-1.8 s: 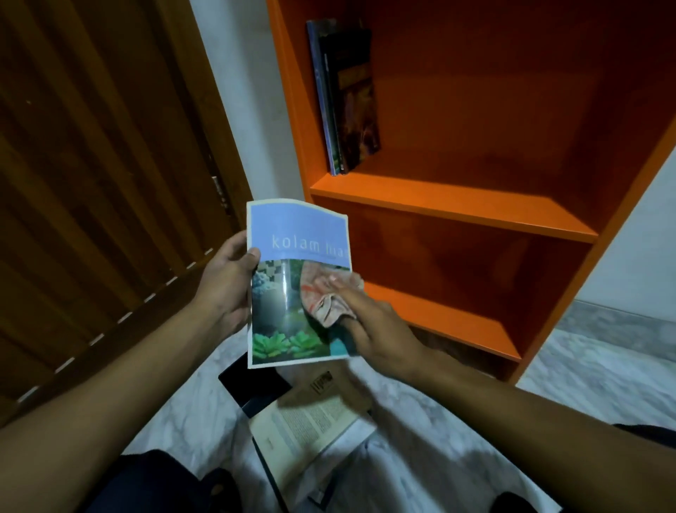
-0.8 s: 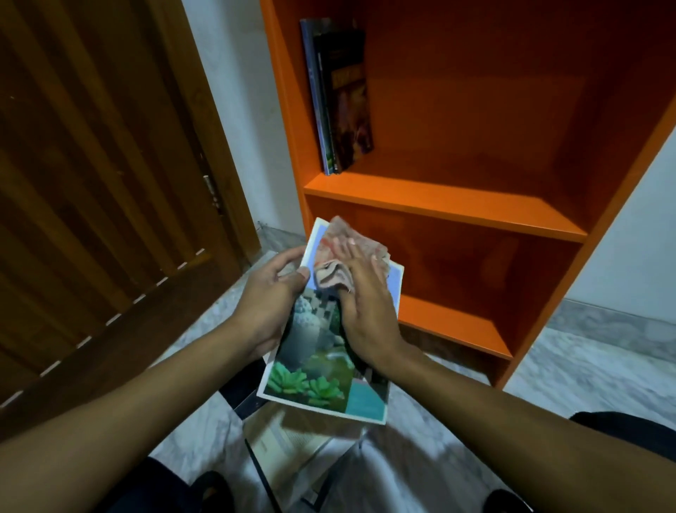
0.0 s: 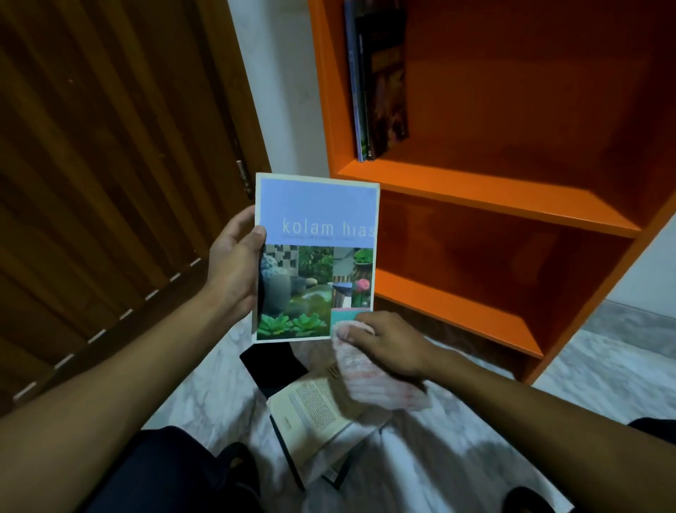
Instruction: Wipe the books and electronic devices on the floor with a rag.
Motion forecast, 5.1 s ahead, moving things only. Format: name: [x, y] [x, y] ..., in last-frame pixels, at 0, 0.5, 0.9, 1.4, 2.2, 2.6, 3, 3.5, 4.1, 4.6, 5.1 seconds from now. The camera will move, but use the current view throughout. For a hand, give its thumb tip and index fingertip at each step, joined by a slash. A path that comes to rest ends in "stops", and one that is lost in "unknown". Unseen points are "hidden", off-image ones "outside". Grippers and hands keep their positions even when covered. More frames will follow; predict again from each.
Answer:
white and red checked rag: [375, 376] [400, 316] [418, 276] [453, 143] [458, 160] [451, 181] [409, 272] [392, 346] [388, 350] [391, 312] [426, 257]
"kolam hias" garden book: [316, 258] [332, 258] [339, 226] [388, 111] [390, 87] [391, 87] [390, 100] stops
pale green "Kompilasi Hukum Telematika" book: [314, 413] [314, 413] [314, 413] [314, 413] [314, 413] [314, 413] [314, 413] [326, 394] [329, 394] [333, 383] [338, 266]
left hand: [261, 230]/[264, 207] [288, 224]/[293, 201] [291, 214]/[292, 182] [354, 148]/[344, 160] [370, 125]/[369, 125] [380, 122]/[364, 117] [355, 224]/[345, 215] [323, 392]/[303, 366] [331, 404]/[311, 378] [333, 377]/[323, 368] [307, 263]/[309, 258]
right hand: [339, 326]/[364, 345] [381, 257]/[382, 246] [406, 209]/[397, 215] [465, 57]/[484, 52] [465, 99]/[474, 96] [450, 121]/[459, 119] [402, 242]/[408, 228] [384, 323]/[386, 324] [383, 327]/[382, 329] [404, 294]/[400, 297] [442, 241]/[432, 238]

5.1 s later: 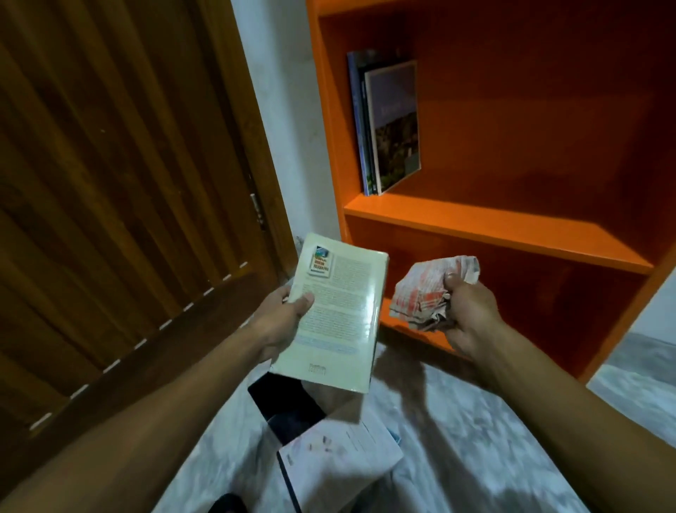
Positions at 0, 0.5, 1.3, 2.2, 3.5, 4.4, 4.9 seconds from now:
white and red checked rag: [431, 291] [391, 251] [383, 301] [316, 343] [381, 315] [426, 276] [385, 281]
pale green "Kompilasi Hukum Telematika" book: [334, 313] [352, 326] [293, 315] [312, 291] [341, 291] [343, 317] [376, 332]
left hand: [313, 297]/[315, 292] [330, 294]/[341, 296] [275, 289]/[288, 295] [287, 283]/[301, 288] [354, 278]/[319, 238] [316, 278]/[290, 231] [343, 284]/[326, 239]
right hand: [447, 275]/[437, 272] [389, 282]/[378, 247] [405, 278]/[388, 273] [333, 374]/[298, 352] [350, 337]/[359, 304] [448, 255]/[425, 256] [388, 302]/[366, 267]

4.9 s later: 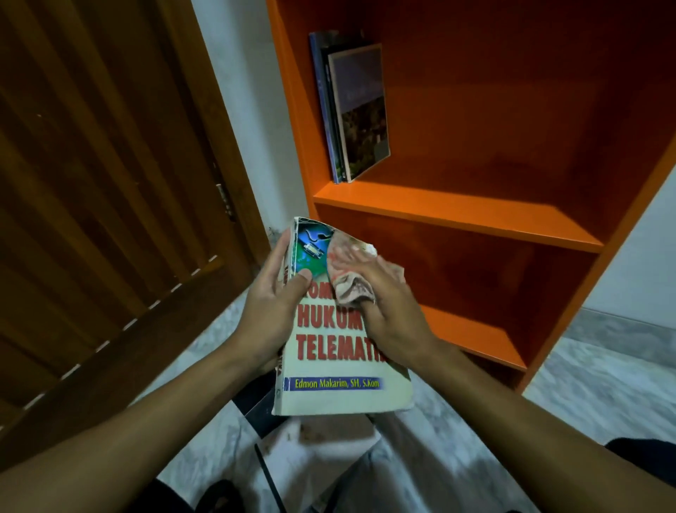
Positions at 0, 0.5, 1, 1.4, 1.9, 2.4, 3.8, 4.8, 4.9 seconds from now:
white and red checked rag: [354, 270] [323, 354] [362, 242] [306, 284] [283, 377] [348, 370] [448, 172] [426, 204] [412, 226]
pale green "Kompilasi Hukum Telematika" book: [338, 323] [280, 290] [307, 331] [322, 316] [278, 286] [299, 296] [365, 131] [374, 138] [374, 138]
left hand: [311, 275]/[292, 229] [238, 262]/[217, 234] [269, 285]/[258, 248] [278, 269]/[270, 243] [219, 262]/[201, 250] [247, 252]/[245, 222] [362, 149]/[354, 142] [348, 156]/[340, 153] [343, 178]/[340, 173]
right hand: [358, 291]/[334, 257] [334, 355]/[312, 339] [367, 230]/[365, 219] [308, 302]/[294, 260] [289, 364]/[274, 359] [315, 325]/[311, 309] [446, 119]/[455, 121] [420, 161]/[429, 162] [405, 184]/[416, 181]

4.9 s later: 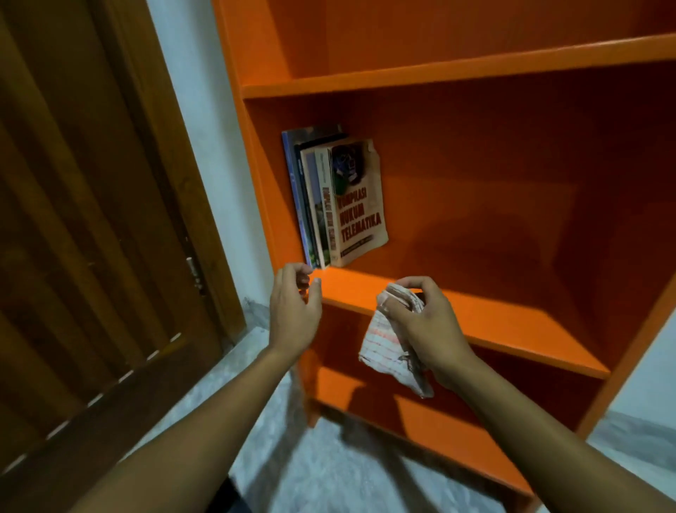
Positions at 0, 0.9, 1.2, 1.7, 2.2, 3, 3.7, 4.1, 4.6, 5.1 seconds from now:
white and red checked rag: [391, 344] outside outside [367, 467] [404, 375] outside [322, 391] [272, 484] outside outside
white "Allah" book: hidden outside outside outside [264, 414] [236, 408] [333, 512] [292, 428] [246, 407] [259, 419]
left hand: [315, 276]/[311, 271] outside outside outside/[277, 511] [218, 401]/[223, 410] [183, 402]/[196, 420] [282, 450]/[291, 468] [248, 435]/[257, 436] [181, 402]/[197, 408] [193, 414]/[211, 415]
right hand: [382, 295]/[393, 289] [323, 487]/[332, 467] [329, 478]/[337, 466] [371, 437]/[357, 452] [427, 346]/[403, 345] outside [310, 424]/[301, 372] outside/[248, 479] outside [322, 471]/[292, 480]

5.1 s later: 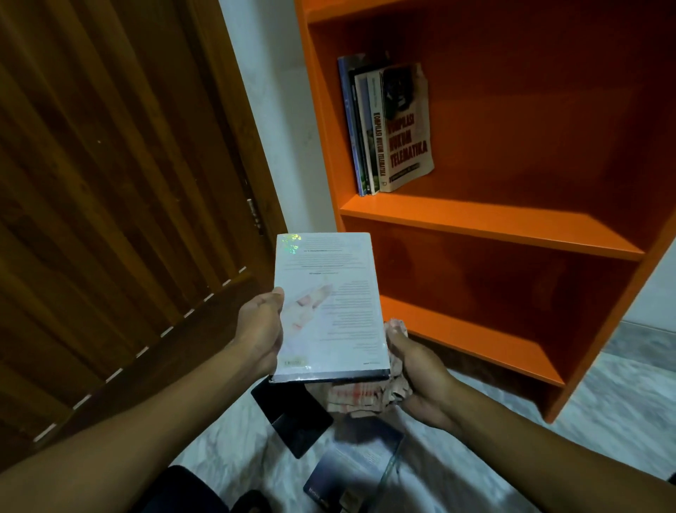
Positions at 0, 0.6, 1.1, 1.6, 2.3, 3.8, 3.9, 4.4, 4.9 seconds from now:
white and red checked rag: [370, 389] [369, 340] [362, 332] [446, 235] [351, 352] [342, 392] [367, 390] [421, 355] [457, 195]
white "Allah" book: [328, 307] [326, 294] [365, 301] [370, 344] [306, 301] [334, 306] [328, 306] [347, 288] [382, 167]
left hand: [284, 290]/[296, 294] [366, 295]/[294, 261] [327, 277]/[304, 245] [337, 296]/[330, 259] [266, 280]/[248, 257] [291, 280]/[281, 256] [289, 274]/[279, 251] [298, 242]/[304, 225] [355, 171]/[350, 156]
right hand: [385, 328]/[361, 335] [364, 353]/[357, 314] [373, 355]/[344, 315] [434, 232]/[423, 216] [357, 360]/[346, 359] [337, 380]/[342, 387] [350, 364]/[359, 370] [376, 310]/[370, 294] [439, 140]/[439, 130]

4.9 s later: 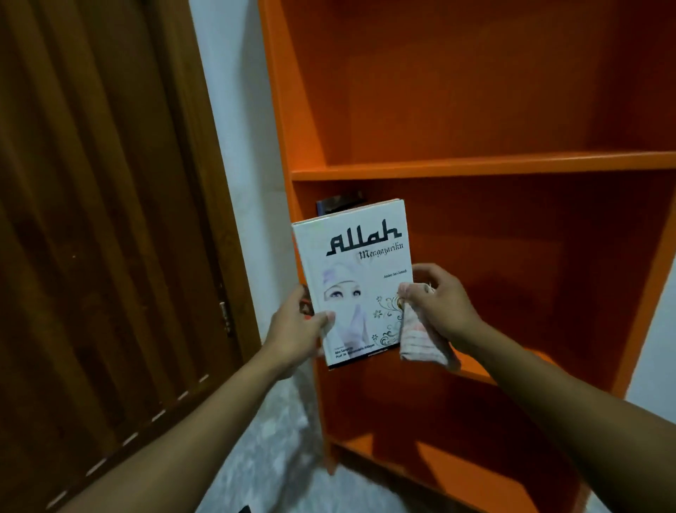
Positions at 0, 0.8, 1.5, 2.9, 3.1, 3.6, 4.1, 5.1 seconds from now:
white and red checked rag: [425, 336] [447, 327] [401, 399] outside outside [410, 476] [400, 453] [327, 506]
white "Allah" book: [356, 281] [389, 247] [381, 289] stops
left hand: [329, 309]/[325, 294] [373, 277]/[344, 272] [340, 330]/[331, 331] outside outside [296, 479]/[303, 463] [314, 447]/[314, 402] [263, 419]/[271, 408]
right hand: [405, 284]/[405, 275] [433, 276]/[437, 265] [383, 346]/[391, 341] outside outside [419, 453]/[406, 455] [378, 437]/[367, 437] outside/[306, 508]

